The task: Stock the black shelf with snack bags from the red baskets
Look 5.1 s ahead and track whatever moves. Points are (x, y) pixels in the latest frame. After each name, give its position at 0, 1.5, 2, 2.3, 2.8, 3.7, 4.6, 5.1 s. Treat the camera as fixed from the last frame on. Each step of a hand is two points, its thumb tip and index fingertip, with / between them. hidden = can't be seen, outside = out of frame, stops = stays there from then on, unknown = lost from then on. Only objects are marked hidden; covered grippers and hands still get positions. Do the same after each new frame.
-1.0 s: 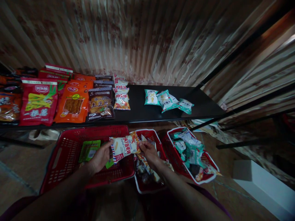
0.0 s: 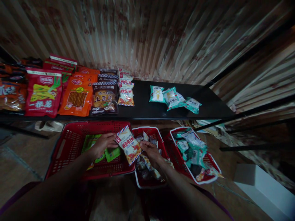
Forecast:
white and orange snack bag with striped edges: (128, 145) (123, 144) (126, 140) (126, 141) (125, 141) (128, 142) (130, 145) (131, 151)
left hand: (118, 136)/(119, 136) (113, 129)/(113, 134) (122, 141)/(122, 134) (123, 143)/(123, 136) (124, 148)/(124, 137) (126, 148)/(126, 147) (124, 157)/(127, 146) (125, 162)/(130, 153)
right hand: (139, 144)/(140, 145) (133, 152)/(134, 151) (134, 149)/(135, 148) (133, 153)/(134, 150) (133, 153)/(134, 149) (129, 152)/(129, 152) (142, 138)/(137, 140) (141, 139)/(143, 143)

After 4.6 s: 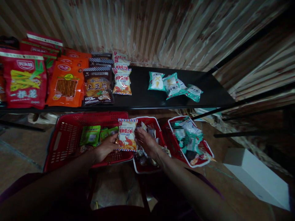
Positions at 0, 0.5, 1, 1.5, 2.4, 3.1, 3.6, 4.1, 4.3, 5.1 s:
white and orange snack bag with striped edges: (127, 135) (129, 141) (131, 138) (130, 138) (131, 141) (122, 132) (121, 132) (121, 133) stops
left hand: (122, 147)/(125, 136) (123, 152)/(128, 143) (124, 148)/(123, 143) (121, 147)/(121, 141) (128, 148)/(126, 133) (123, 138)/(121, 128) (116, 124)/(118, 126) (113, 124)/(116, 128) (112, 125)/(114, 128) (113, 123)/(114, 125)
right hand: (140, 128)/(135, 130) (139, 129)/(141, 132) (143, 128)/(143, 130) (141, 127)/(142, 129) (137, 130)/(138, 131) (134, 134)/(135, 134) (130, 139)/(132, 136) (129, 140)/(132, 141) (130, 139)/(131, 140) (131, 141)/(131, 139)

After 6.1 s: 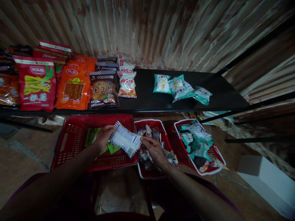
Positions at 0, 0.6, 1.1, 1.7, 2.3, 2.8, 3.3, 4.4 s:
white and orange snack bag with striped edges: (125, 139) (127, 141) (130, 143) (130, 139) (131, 138) (132, 138) (133, 137) (138, 93)
left hand: (118, 128)/(117, 128) (121, 130)/(119, 132) (124, 136)/(122, 137) (127, 139)/(126, 137) (127, 140)/(126, 136) (129, 141)/(127, 134) (129, 145)/(126, 131) (131, 99)/(126, 88)
right hand: (141, 138)/(139, 142) (143, 136)/(141, 140) (139, 140)/(138, 143) (130, 156)/(127, 155) (129, 156)/(126, 156) (129, 156)/(125, 156) (127, 162)/(124, 157) (145, 111)/(150, 100)

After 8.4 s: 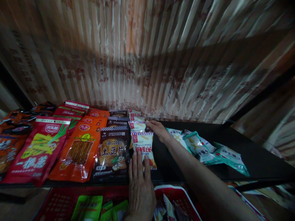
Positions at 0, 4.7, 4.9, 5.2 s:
white and orange snack bag with striped edges: (143, 150) (144, 157) stops
left hand: (144, 179)/(148, 158) outside outside outside

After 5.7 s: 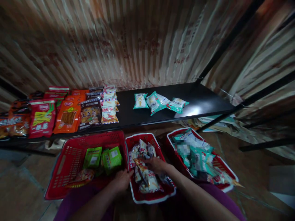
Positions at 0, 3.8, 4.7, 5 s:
left hand: (130, 180)/(134, 172) (138, 159)/(141, 151) (136, 149)/(133, 142) (137, 152)/(136, 148)
right hand: (149, 168)/(143, 166) (148, 146)/(148, 147) (143, 137)/(142, 140) (140, 141)/(138, 140)

